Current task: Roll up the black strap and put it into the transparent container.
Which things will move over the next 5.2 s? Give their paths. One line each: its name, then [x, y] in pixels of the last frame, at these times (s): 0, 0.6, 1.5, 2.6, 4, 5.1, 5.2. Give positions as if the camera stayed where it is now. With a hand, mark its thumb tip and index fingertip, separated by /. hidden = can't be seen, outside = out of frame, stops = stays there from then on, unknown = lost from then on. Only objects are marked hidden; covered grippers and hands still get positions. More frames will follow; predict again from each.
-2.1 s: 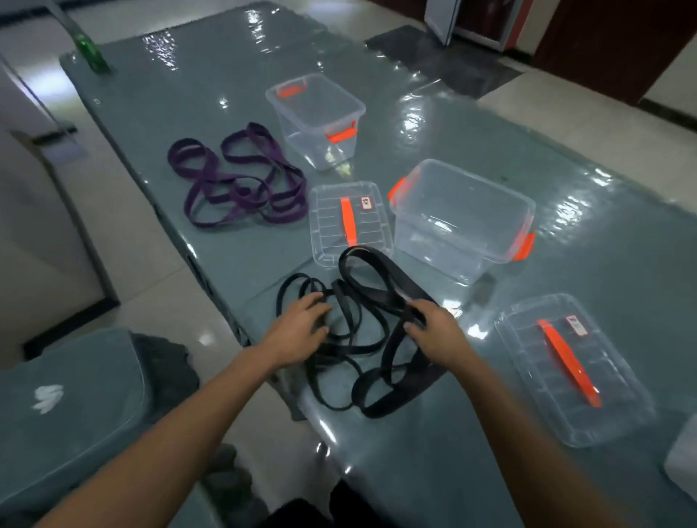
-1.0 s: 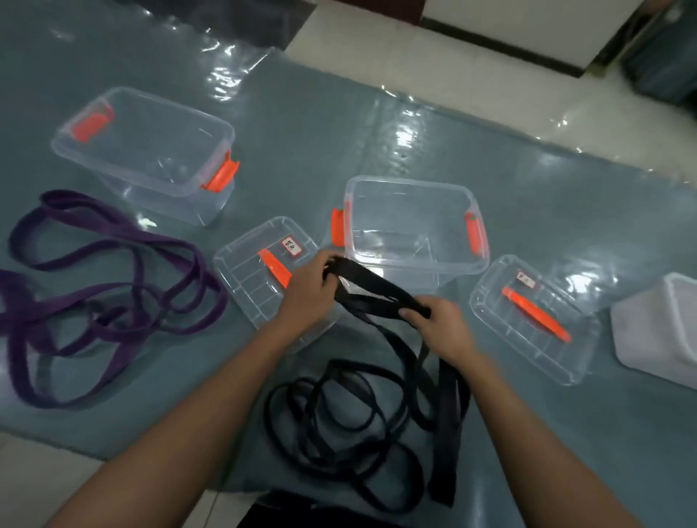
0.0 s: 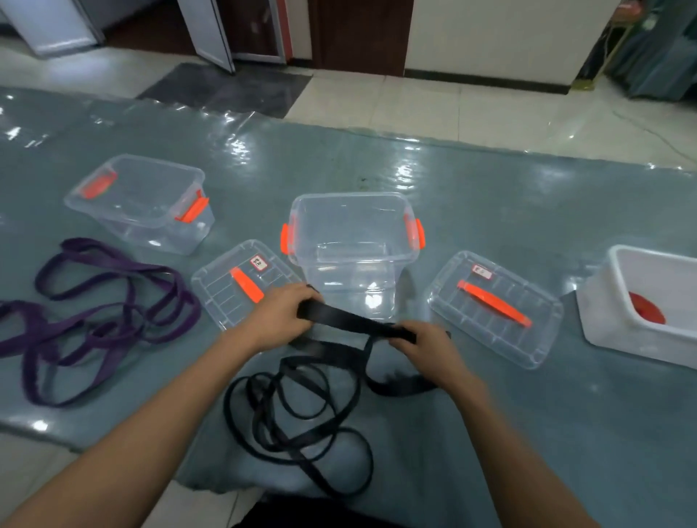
wide black strap: [357, 326] [360, 346] [339, 328] [352, 301] [344, 327] [365, 331] [367, 332]
left hand: [303, 325]/[321, 306] [305, 369]/[316, 334] [397, 367]/[392, 350] [343, 269]/[347, 266] [378, 258]/[392, 249] [390, 287]/[390, 295] [390, 289]/[387, 299]
right hand: [391, 341]/[389, 336] [408, 355]/[424, 334] [411, 303]/[418, 308] [394, 277]/[390, 292] [411, 289]/[404, 249] [410, 294]/[413, 275] [411, 291]/[416, 282]

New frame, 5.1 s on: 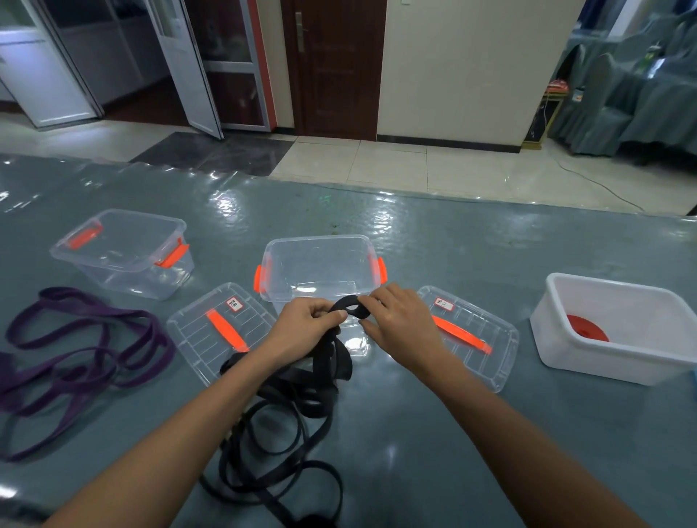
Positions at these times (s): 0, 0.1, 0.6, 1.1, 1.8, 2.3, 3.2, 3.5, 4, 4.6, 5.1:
wide black strap: [325, 354] [326, 354] [335, 317] [333, 324] [349, 307] [341, 308] [348, 309] [350, 310] [353, 307] [348, 318] [344, 324]
left hand: [345, 311]/[346, 319] [345, 312]/[344, 323] [349, 311]/[349, 294] [337, 326]/[340, 314] [349, 303]/[349, 278] [348, 311]/[355, 289] [349, 315]/[350, 292] [351, 317]/[352, 293] [352, 312]/[352, 290] [352, 331]/[357, 303] [343, 333]/[349, 315]
right hand: [365, 318]/[367, 301] [366, 315]/[370, 307] [352, 297]/[349, 297] [347, 321]/[347, 291] [357, 300]/[356, 285] [355, 314]/[343, 289] [368, 312]/[361, 292] [362, 320]/[355, 300] [363, 318]/[362, 297] [360, 330]/[357, 308] [355, 333]/[356, 306]

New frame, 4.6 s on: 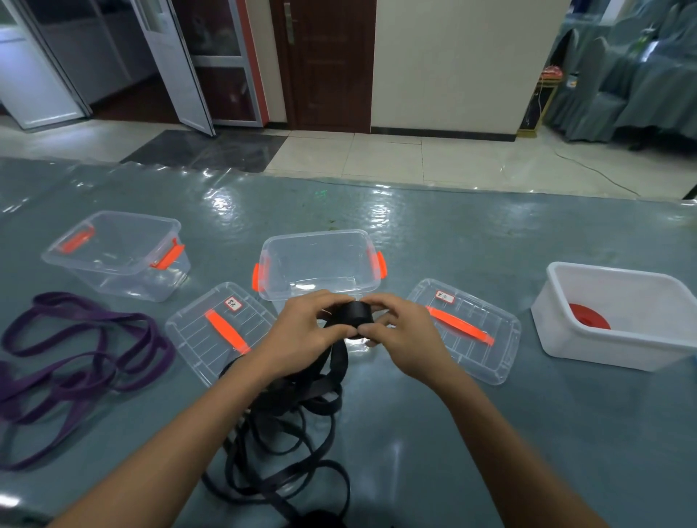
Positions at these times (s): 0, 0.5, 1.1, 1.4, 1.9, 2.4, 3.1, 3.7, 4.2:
wide black strap: [350, 316] [346, 321] [354, 306] [350, 320] [360, 305] [366, 298] [358, 309] [344, 249] [320, 149]
left hand: [355, 328]/[358, 300] [346, 331]/[351, 312] [350, 314]/[348, 287] [349, 326]/[357, 300] [351, 312]/[351, 284] [357, 311]/[356, 277] [354, 309]/[356, 281] [338, 256]/[335, 233] [303, 149]/[302, 128]
right hand: [362, 327]/[359, 305] [358, 331]/[357, 303] [366, 319]/[363, 299] [363, 324]/[354, 301] [377, 313]/[379, 294] [386, 306]/[387, 286] [370, 314]/[370, 291] [342, 300]/[357, 271] [329, 241]/[332, 238]

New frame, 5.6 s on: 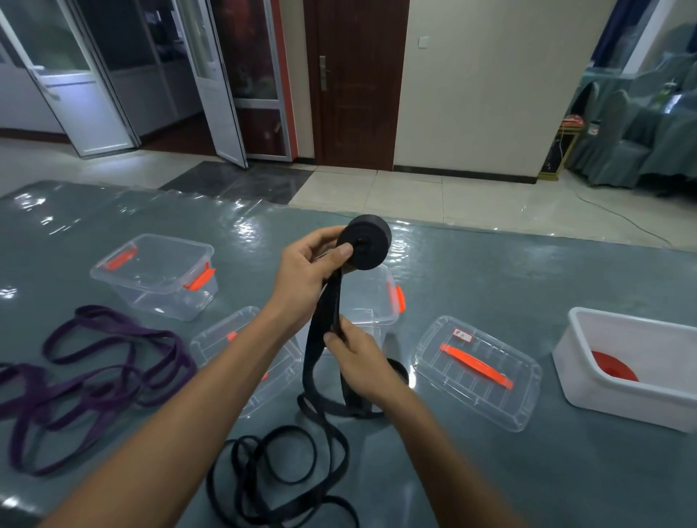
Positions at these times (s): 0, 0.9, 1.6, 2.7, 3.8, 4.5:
wide black strap: [364, 245] [336, 261] [348, 339] [342, 338] [276, 322] [271, 306]
left hand: [349, 247]/[352, 231] [321, 263]/[323, 249] [345, 342]/[352, 321] [343, 342]/[347, 320] [272, 328]/[277, 303] [266, 311]/[269, 286]
right hand: [326, 331]/[314, 321] [382, 348]/[384, 352] [360, 346]/[360, 314] [359, 351]/[353, 319] [286, 332]/[290, 302] [286, 315]/[290, 284]

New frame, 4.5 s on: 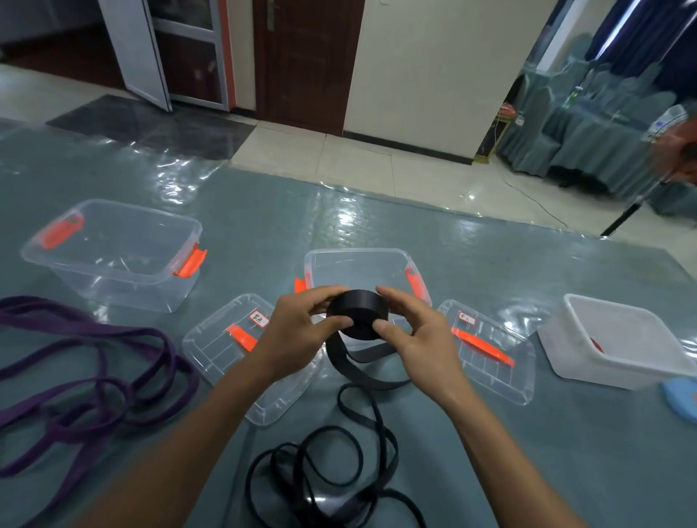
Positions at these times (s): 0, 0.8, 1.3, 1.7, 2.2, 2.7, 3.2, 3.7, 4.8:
wide black strap: [357, 314] [363, 315] [372, 302] [365, 319] [360, 305] [369, 305] [368, 316] [374, 310] [312, 223]
left hand: [350, 319]/[356, 291] [357, 321]/[361, 296] [359, 315]/[359, 287] [352, 323]/[358, 304] [354, 311]/[354, 276] [360, 313]/[363, 284] [363, 322]/[367, 297] [357, 318]/[362, 293] [294, 234]/[296, 222]
right hand: [376, 324]/[378, 288] [370, 325]/[368, 298] [383, 310]/[385, 291] [369, 321]/[368, 296] [372, 313]/[373, 289] [387, 310]/[388, 286] [379, 319]/[376, 295] [392, 317]/[390, 296] [354, 362]/[349, 349]

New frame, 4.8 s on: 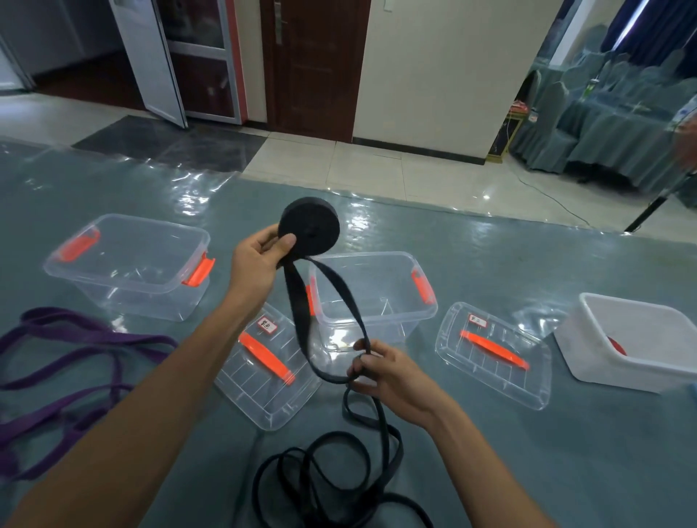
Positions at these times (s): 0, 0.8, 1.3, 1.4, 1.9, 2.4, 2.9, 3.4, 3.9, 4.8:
wide black strap: [309, 229] [360, 269] [389, 324] [400, 319] [429, 322] [468, 318] [517, 334] [537, 356] [553, 350] [511, 342]
left hand: [292, 239]/[294, 227] [340, 274]/[345, 253] [379, 318]/[389, 302] [380, 319]/[388, 294] [410, 326]/[419, 302] [453, 322]/[452, 293] [510, 331]/[515, 302] [528, 345]/[541, 323] [537, 330]/[556, 312] [499, 326]/[489, 303]
right hand: [354, 366]/[350, 353] [387, 342]/[391, 317] [400, 328]/[397, 308] [414, 325]/[411, 304] [438, 325]/[438, 292] [485, 318]/[477, 301] [525, 338]/[526, 306] [542, 360]/[536, 323] [556, 357]/[567, 317] [526, 340]/[532, 318]

